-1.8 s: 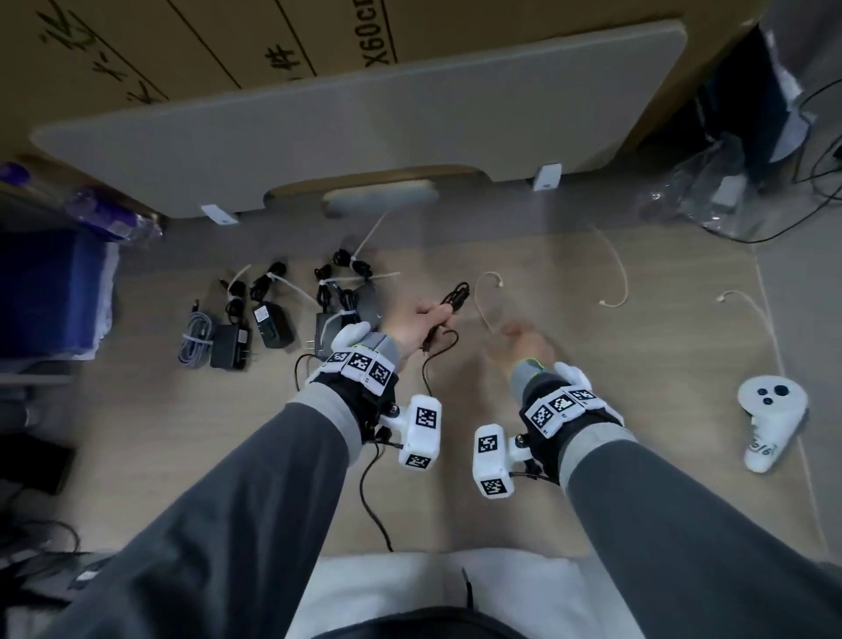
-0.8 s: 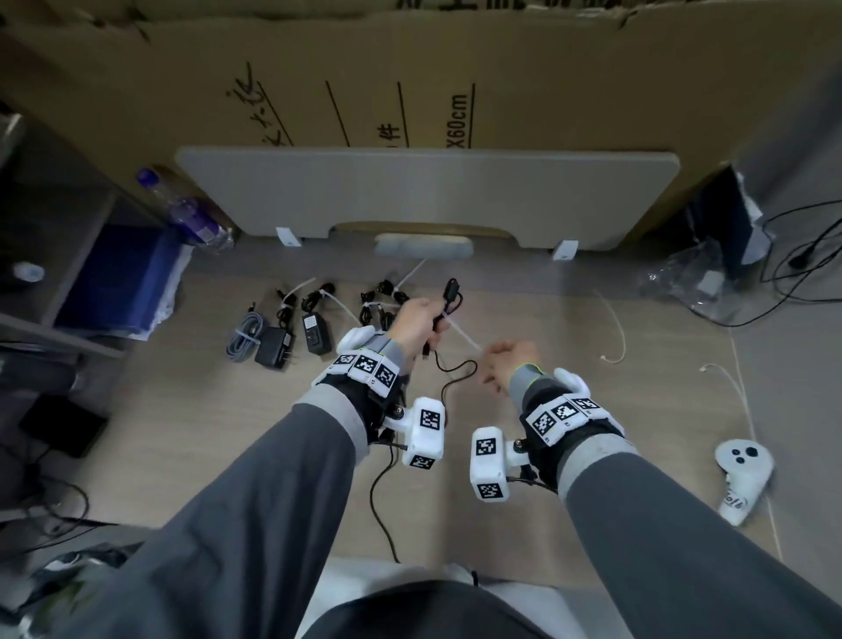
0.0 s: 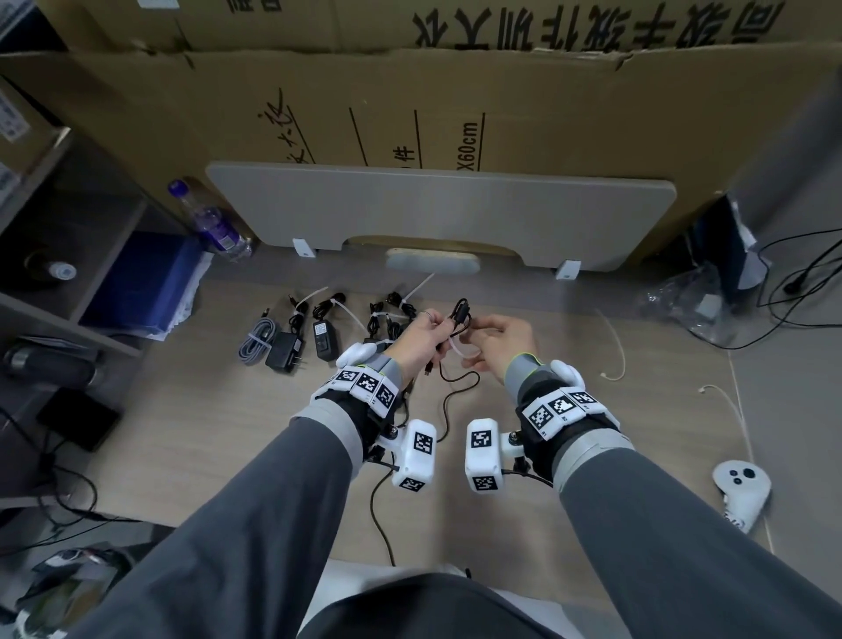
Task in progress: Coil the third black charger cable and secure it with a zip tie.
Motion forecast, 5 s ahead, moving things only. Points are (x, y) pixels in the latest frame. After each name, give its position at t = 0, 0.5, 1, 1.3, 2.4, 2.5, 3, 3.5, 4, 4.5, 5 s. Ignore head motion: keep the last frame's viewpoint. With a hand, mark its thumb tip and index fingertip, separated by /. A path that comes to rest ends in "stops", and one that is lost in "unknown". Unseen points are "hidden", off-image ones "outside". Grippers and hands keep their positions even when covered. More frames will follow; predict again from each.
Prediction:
black charger cable: (458, 318) (468, 325) (465, 315) (467, 314) (450, 321) (446, 320) (439, 308) (428, 304) (439, 307) stops
left hand: (448, 320)/(444, 327) (459, 331)/(451, 327) (458, 321)/(457, 308) (460, 319)/(454, 310) (455, 323)/(457, 335) (451, 319)/(460, 331) (458, 317)/(452, 327) (445, 312)/(437, 324) (448, 320)/(437, 333) stops
right hand: (472, 337)/(467, 328) (467, 340)/(455, 326) (469, 330)/(456, 315) (470, 337)/(457, 335) (463, 322)/(462, 325) (465, 329)/(460, 337) (468, 319)/(465, 326) (456, 331)/(456, 347) stops

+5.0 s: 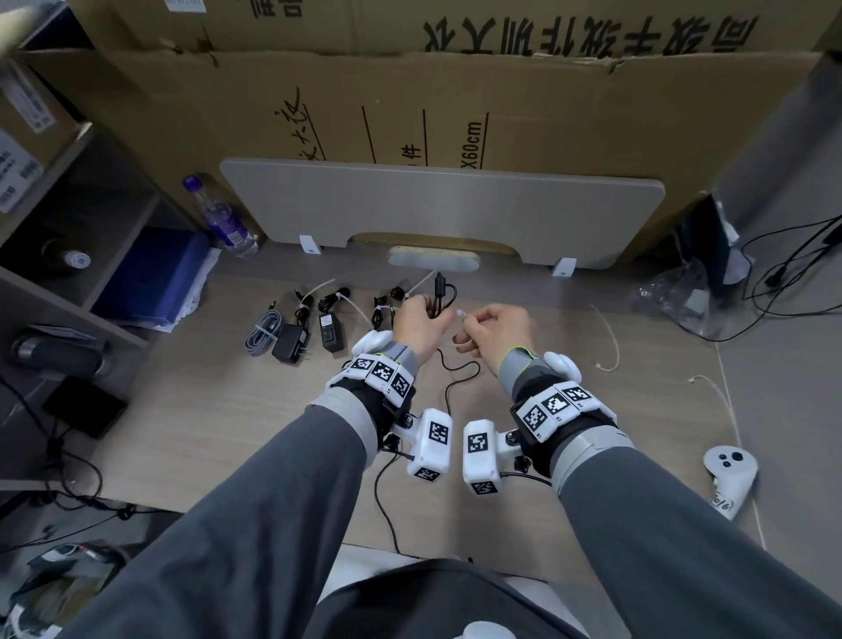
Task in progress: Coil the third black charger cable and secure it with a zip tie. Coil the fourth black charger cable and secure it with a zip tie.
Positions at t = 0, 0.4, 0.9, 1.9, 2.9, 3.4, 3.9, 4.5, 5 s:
black charger cable: (441, 296) (445, 297) (448, 299) (441, 298) (438, 344) (438, 305) (438, 305) (438, 305) hidden
white zip tie: (453, 331) (454, 331) (456, 336) (456, 313) (441, 332) (439, 294) stops
long black charger cable: (447, 393) (447, 393) (447, 393) (447, 393) (447, 393) (447, 393) (411, 396) (449, 373) (455, 368)
left hand: (451, 308)/(442, 319) (456, 307)/(447, 317) (460, 316)/(457, 315) (459, 289)/(456, 308) (419, 331)/(422, 334) (394, 344)/(397, 348) (408, 345)/(416, 346) (396, 272)/(410, 282) (422, 305)/(432, 313)
right hand: (465, 316)/(464, 330) (465, 316)/(465, 331) (467, 307)/(460, 308) (461, 303)/(456, 319) (456, 326)/(455, 344) (442, 368)/(456, 347) (414, 356)/(413, 361) (442, 322)/(449, 348) (424, 315)/(427, 323)

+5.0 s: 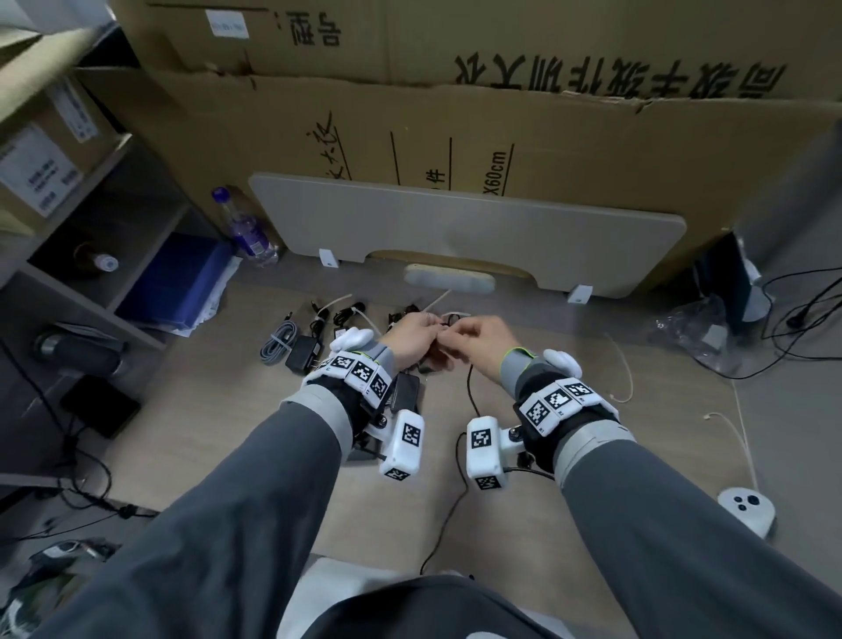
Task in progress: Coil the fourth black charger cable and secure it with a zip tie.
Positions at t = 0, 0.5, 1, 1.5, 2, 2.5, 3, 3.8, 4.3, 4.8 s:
long black charger cable: (471, 395) (494, 422) (448, 341) (449, 345) (440, 349) (449, 354) (448, 322) (438, 347) (433, 329) (446, 319)
left hand: (439, 329)/(448, 337) (442, 299)/(448, 338) (462, 297)/(477, 306) (434, 314)/(445, 339) (438, 308)/(452, 326) (446, 314)/(449, 336) (463, 289)/(451, 308) (447, 295)/(447, 338) (428, 284)/(439, 302) (438, 282)/(442, 304)
right hand: (441, 338)/(443, 347) (447, 311)/(465, 319) (474, 318)/(466, 320) (448, 309)/(456, 330) (431, 327)/(438, 341) (442, 339)/(447, 353) (459, 307)/(453, 332) (451, 300)/(468, 328) (446, 343)/(428, 326) (448, 317)/(441, 316)

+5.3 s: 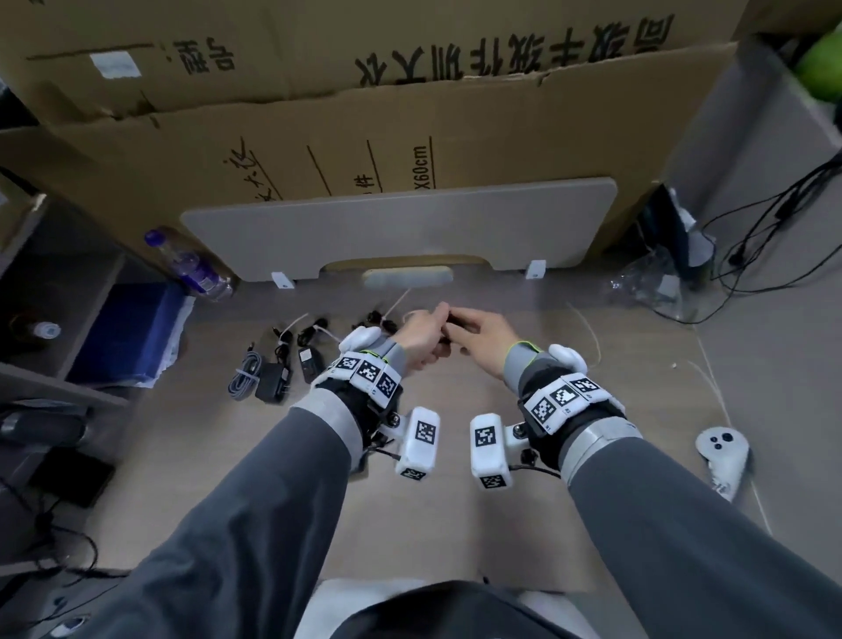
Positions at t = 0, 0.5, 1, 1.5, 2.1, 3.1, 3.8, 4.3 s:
long black charger cable: (450, 329) (507, 340) (515, 332) (510, 330) (420, 331) (347, 350) (356, 352) (376, 348)
white zip tie: (592, 335) (592, 335) (592, 335) (544, 332) (400, 313) (347, 354) (369, 359) (390, 355)
left hand: (443, 302)/(450, 335) (513, 324)/(523, 335) (511, 331)/(513, 343) (506, 322)/(514, 331) (409, 321)/(416, 338) (332, 349)/(351, 347) (343, 339)/(350, 359) (366, 337)/(368, 349)
right hand: (446, 331)/(442, 313) (522, 329)/(515, 318) (580, 352)/(602, 343) (552, 350)/(552, 356) (413, 361)/(423, 346) (332, 332)/(334, 339) (375, 329)/(366, 336) (388, 325)/(379, 326)

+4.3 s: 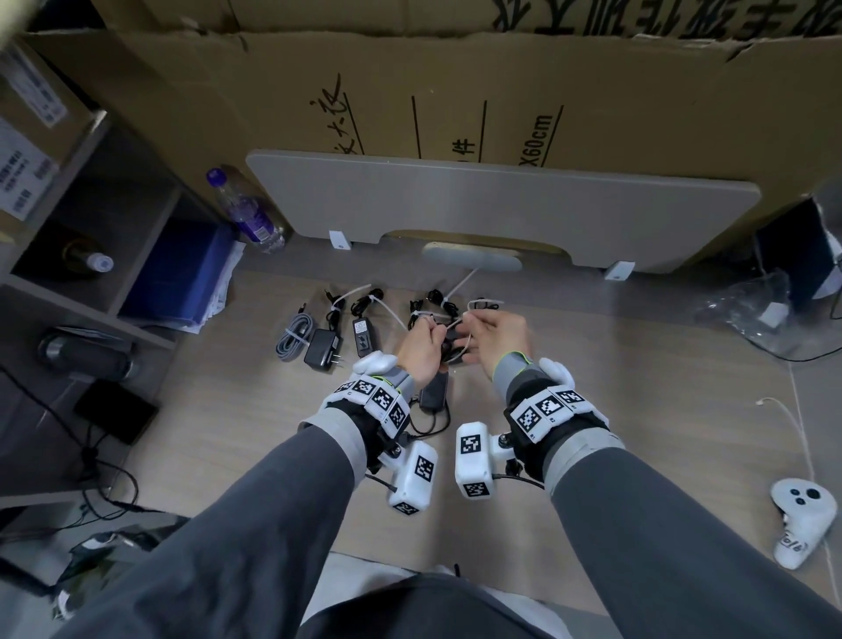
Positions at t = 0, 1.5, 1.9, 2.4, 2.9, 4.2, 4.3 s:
long black charger cable: (450, 339) (451, 343) (443, 342) (450, 346) (462, 342) (434, 315) (439, 318)
white zip tie: (462, 348) (468, 344) (463, 343) (462, 345) hidden (436, 306) (438, 308)
left hand: (442, 326)/(441, 338) (445, 320)/(441, 333) (436, 318)/(433, 331) (444, 323)/(442, 335) (459, 286)/(464, 321) (440, 319)/(440, 300) (439, 324)/(445, 299)
right hand: (468, 317)/(461, 318) (473, 312)/(466, 317) (469, 310)/(462, 314) (468, 319)/(461, 322) (461, 304)/(463, 300) (438, 320)/(457, 332) (443, 314)/(463, 320)

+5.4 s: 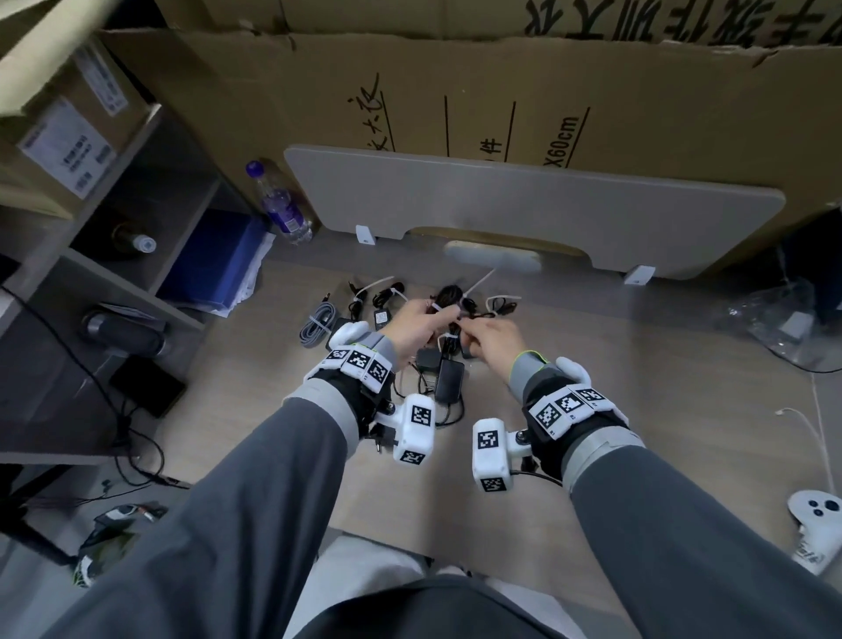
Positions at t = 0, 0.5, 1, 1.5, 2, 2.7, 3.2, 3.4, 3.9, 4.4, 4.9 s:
long black charger cable: (449, 311) (443, 303) (486, 367) (486, 367) (486, 367) (486, 367) (486, 367) (486, 367) (486, 367) hidden hidden
white zip tie: (451, 320) (465, 315) (529, 373) (529, 373) (529, 373) hidden hidden hidden hidden hidden hidden
black power adapter with cord: (397, 430) (397, 430) (397, 430) (399, 432) (408, 404) (432, 282) (414, 282) (420, 302) (382, 267) (445, 306) (467, 278)
left hand: (457, 308)/(450, 321) (446, 298)/(441, 313) (447, 355)/(440, 368) (405, 423)/(381, 408) (407, 391)/(390, 396) (435, 289)/(455, 298) (425, 274)/(419, 284) (438, 286)/(444, 308) (407, 245)/(421, 261) (463, 269)/(475, 320) (470, 245)/(480, 288)
right hand: (459, 319)/(468, 347) (473, 313)/(466, 330) (491, 338)/(484, 355) (432, 431)/(434, 434) (428, 412)/(438, 419) (443, 319)/(433, 299) (456, 309)/(472, 338) (450, 270)/(452, 304) (402, 315)/(392, 331) (490, 277)/(473, 303) (505, 318)/(497, 350)

